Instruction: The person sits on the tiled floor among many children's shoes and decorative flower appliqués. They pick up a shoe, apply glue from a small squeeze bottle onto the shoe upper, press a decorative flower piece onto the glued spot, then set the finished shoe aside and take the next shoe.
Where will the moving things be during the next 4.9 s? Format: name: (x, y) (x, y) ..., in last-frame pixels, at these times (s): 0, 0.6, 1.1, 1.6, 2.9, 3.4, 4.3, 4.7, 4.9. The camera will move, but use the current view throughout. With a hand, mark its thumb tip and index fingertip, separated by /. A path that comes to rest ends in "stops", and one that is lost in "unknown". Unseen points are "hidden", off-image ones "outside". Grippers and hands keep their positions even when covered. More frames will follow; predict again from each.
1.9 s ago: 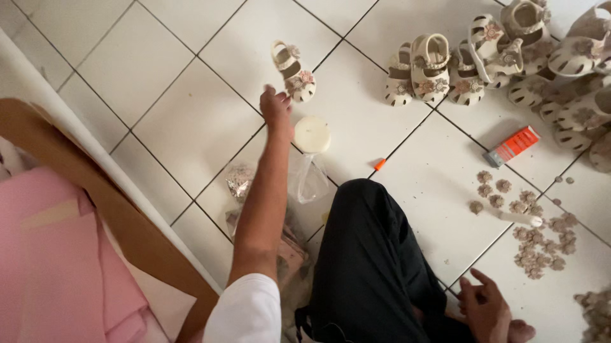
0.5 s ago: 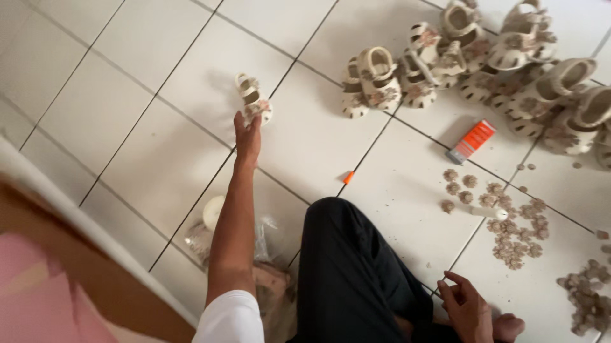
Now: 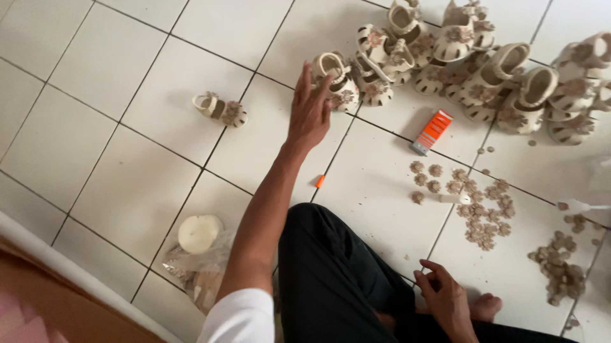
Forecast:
cream child's sandal with flowers: (337, 82) (338, 94) (411, 228) (385, 208) (388, 203) (399, 206) (405, 205) stops
small white glue squeeze bottle: (576, 206) (576, 206) (576, 206) (576, 206) (574, 218) (482, 287) (477, 286) stops
left hand: (323, 103)/(327, 78) (330, 101)/(336, 83) (387, 213)/(385, 196) (359, 193)/(377, 192) (359, 193)/(370, 195) (374, 196)/(392, 193) (380, 196)/(399, 195) stops
right hand: (418, 275)/(423, 262) (410, 268)/(416, 255) (407, 245)/(422, 220) (423, 205)/(454, 194) (563, 223)/(576, 224) (483, 290)/(492, 280) (475, 288)/(491, 285) stops

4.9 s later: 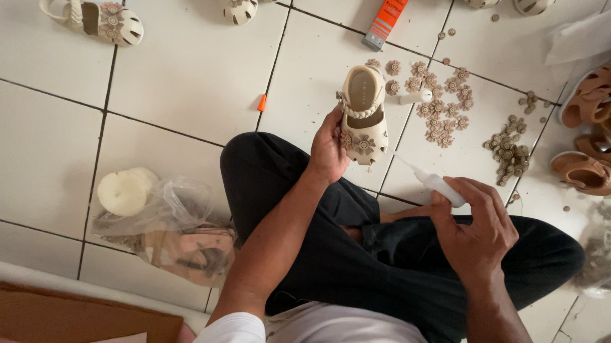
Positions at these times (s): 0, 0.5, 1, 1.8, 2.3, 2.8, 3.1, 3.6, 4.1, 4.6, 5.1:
cream child's sandal with flowers: (364, 115) (362, 117) (359, 118) (341, 121) (323, 125) (326, 125) (327, 122) (331, 123) (329, 122) (336, 121) (339, 121)
small white glue squeeze bottle: (440, 188) (440, 186) (446, 187) (489, 176) (509, 103) (505, 100) stops
small beige flower appliqué: hidden hidden hidden hidden hidden hidden hidden (443, 127) (440, 127) (424, 149) (403, 165)
left hand: (336, 109)/(358, 104) (335, 110)/(357, 106) (332, 112)/(353, 108) (316, 117)/(335, 111) (303, 118)/(326, 113) (305, 116)/(328, 111) (306, 116)/(328, 110) (310, 113)/(333, 109) (308, 114)/(326, 110) (314, 114)/(330, 109) (314, 114)/(332, 112)
right hand: (436, 190)/(452, 182) (435, 188)/(450, 182) (434, 190)/(450, 181) (464, 179)/(467, 174) (476, 107)/(488, 111) (442, 127)/(453, 134) (449, 127)/(452, 130) (440, 127)/(446, 122) (442, 127)/(449, 121) (421, 152)/(424, 143) (410, 160)/(404, 159)

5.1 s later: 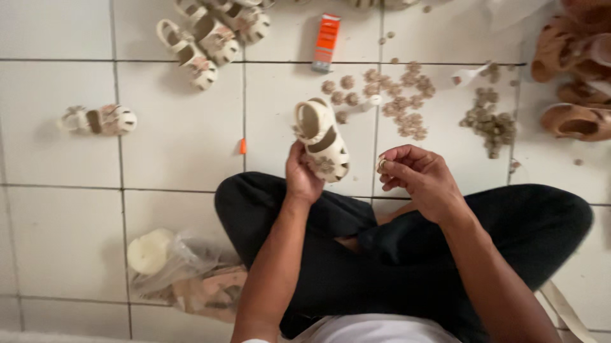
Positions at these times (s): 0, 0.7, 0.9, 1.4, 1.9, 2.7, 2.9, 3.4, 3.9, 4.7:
cream child's sandal with flowers: (322, 140) (328, 139) (329, 140) (328, 140) (331, 142) (358, 170) (357, 169) (357, 170) stops
small beige flower appliqué: (383, 166) (349, 159) (348, 160) (347, 161) (348, 162) (355, 197) (355, 196) (357, 196) stops
left hand: (297, 141)/(312, 134) (305, 140)/(324, 132) (306, 141)/(324, 131) (305, 142)/(324, 131) (308, 138)/(328, 132) (342, 148)/(358, 155) (342, 148)/(358, 155) (344, 149)/(360, 156) stops
right hand: (388, 160)/(383, 159) (358, 157)/(356, 165) (354, 159)/(357, 166) (350, 160)/(357, 168) (352, 164)/(364, 159) (356, 197)/(353, 185) (357, 195)/(352, 181) (359, 195)/(352, 182) (359, 201)/(353, 191) (361, 196)/(355, 186)

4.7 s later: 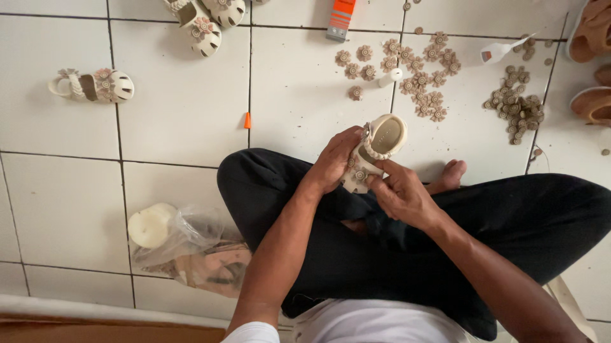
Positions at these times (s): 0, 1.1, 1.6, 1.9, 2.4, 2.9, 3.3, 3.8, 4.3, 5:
cream child's sandal with flowers: (372, 154) (346, 123) (345, 122) (354, 133) (377, 153) (240, 116) (109, 126) (101, 116) stops
cream child's sandal with flowers: (196, 26) (196, 26) (196, 26) (196, 26) (196, 26) (196, 26) (196, 26) (196, 26) (256, 70) (332, 117)
small beige flower appliqué: (370, 178) (362, 141) (362, 142) (363, 157) hidden hidden hidden hidden hidden hidden
left hand: (359, 132)/(374, 139) (318, 114)/(348, 110) (318, 115)/(349, 110) (331, 120)/(361, 122) (361, 132)/(379, 131) (230, 117)/(242, 102) (114, 130)/(121, 120) (197, 27)/outside (247, 72)/(241, 70) (306, 115)/(335, 104)
right hand: (371, 179)/(364, 167) (377, 166)/(376, 149) (372, 162)/(371, 151) (372, 166)/(368, 137) (382, 180)/(378, 168) (420, 155)/(419, 138) (407, 156)/(407, 144) (397, 169)/(397, 154) (372, 157)/(373, 136) (397, 121)/(393, 116)

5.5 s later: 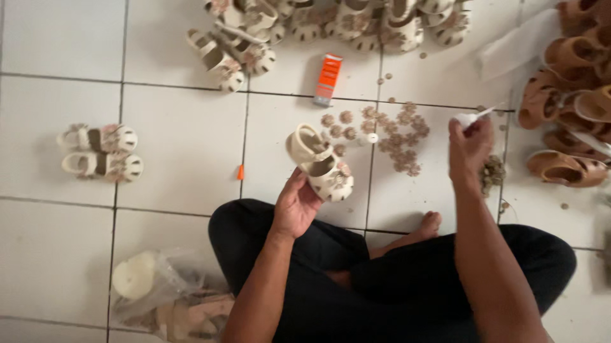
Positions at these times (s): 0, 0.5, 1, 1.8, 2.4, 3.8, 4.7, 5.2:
small white glue squeeze bottle: (467, 120) (422, 224) (406, 219) (405, 219) (409, 219) stops
left hand: (301, 175)/(316, 158) (315, 178)/(322, 154) (322, 179)/(321, 151) stops
right hand: (453, 118)/(464, 122) (427, 225)/(439, 212) (412, 219)/(424, 204) (411, 220)/(425, 208) stops

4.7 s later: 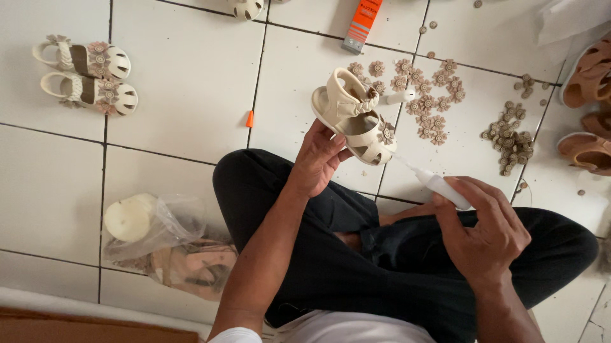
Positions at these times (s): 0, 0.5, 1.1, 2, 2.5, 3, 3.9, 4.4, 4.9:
cream child's sandal with flowers: (354, 118) (353, 118) (342, 121) (330, 123) (336, 121) (342, 119) (343, 120) (343, 121) (347, 123)
small white glue squeeze bottle: (444, 190) (442, 191) (463, 181) (500, 85) stops
small beige flower appliqué: hidden hidden hidden hidden (430, 123) (417, 150) (365, 152) stops
left hand: (341, 138)/(344, 106) (341, 137)/(342, 107) (328, 138)/(332, 116) (317, 137)/(322, 111) (320, 138)/(326, 111) (327, 138)/(330, 110) (334, 142)/(333, 109) (333, 142)/(332, 109) (337, 146)/(333, 113)
right hand: (436, 191)/(454, 181) (437, 193)/(453, 182) (458, 187)/(465, 174) (452, 122)/(450, 119) (431, 120)/(435, 118) (422, 154)/(422, 153) (371, 151)/(378, 153) (373, 149)/(379, 153) (377, 151)/(389, 161)

